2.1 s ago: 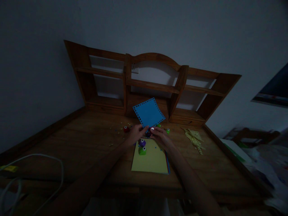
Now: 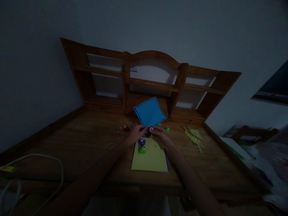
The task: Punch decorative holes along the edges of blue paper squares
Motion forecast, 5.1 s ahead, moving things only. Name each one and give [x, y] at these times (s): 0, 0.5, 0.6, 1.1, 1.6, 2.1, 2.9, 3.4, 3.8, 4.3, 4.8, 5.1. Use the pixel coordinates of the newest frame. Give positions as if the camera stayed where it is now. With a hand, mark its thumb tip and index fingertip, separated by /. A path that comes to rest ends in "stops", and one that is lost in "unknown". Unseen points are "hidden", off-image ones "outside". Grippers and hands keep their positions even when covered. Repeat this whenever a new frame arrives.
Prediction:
left hand: [148, 127]/[147, 132] [149, 127]/[146, 133] [149, 127]/[145, 133] [149, 128]/[145, 134] [148, 128]/[145, 134] [149, 128]/[145, 134] [149, 128]/[145, 135] [149, 128]/[146, 135] [149, 129]/[146, 135] [150, 128]/[149, 132] [153, 132]/[153, 134] [153, 132]/[154, 128]

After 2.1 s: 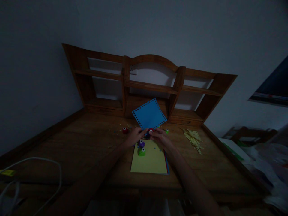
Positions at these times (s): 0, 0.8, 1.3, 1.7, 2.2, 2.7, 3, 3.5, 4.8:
blue paper square with punched edges: [149, 115] [150, 115] [150, 116] [151, 116] [152, 116] [151, 115] [149, 115] [149, 115] [146, 122]
left hand: [148, 130]/[144, 136] [148, 130]/[145, 137] [148, 130]/[145, 137] [148, 131]/[145, 137] [149, 130]/[149, 134] [152, 134]/[152, 135] [152, 134]/[153, 130] [152, 132]/[153, 132] [147, 128]/[146, 133]

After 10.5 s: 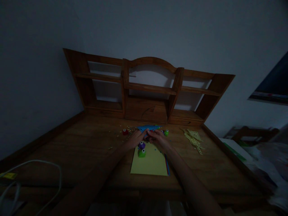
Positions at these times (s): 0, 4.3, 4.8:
right hand: [149, 132]/[148, 135] [152, 133]/[153, 132] [152, 132]/[154, 131]

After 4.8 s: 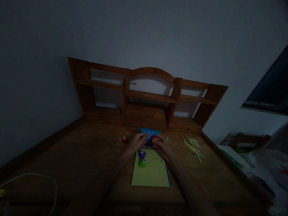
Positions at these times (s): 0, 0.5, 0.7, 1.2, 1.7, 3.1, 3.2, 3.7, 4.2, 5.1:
blue paper square with punched edges: [150, 133] [150, 134] [148, 133] [146, 130] [145, 135] [148, 132] [148, 132] [146, 129] [142, 129] [133, 128]

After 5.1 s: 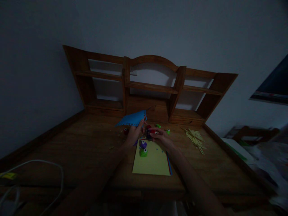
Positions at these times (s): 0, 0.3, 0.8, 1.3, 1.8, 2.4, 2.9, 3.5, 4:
blue paper square with punched edges: [134, 119] [136, 118] [144, 123] [144, 123] [144, 123] [144, 123] [144, 123] [143, 122] hidden
left hand: [144, 120]/[146, 123] [144, 121]/[147, 122] [148, 124]/[150, 126] [146, 122]/[150, 124] [146, 123]/[151, 125] [146, 123]/[150, 123] [149, 124]/[151, 125] [149, 125]/[152, 125] unknown
right hand: [151, 134]/[150, 129] [153, 131]/[151, 128] [153, 131]/[152, 127] [153, 132]/[152, 127] [153, 131]/[153, 127] [153, 131]/[152, 127] [153, 133]/[152, 128] [154, 130]/[153, 128] [155, 129]/[154, 128]

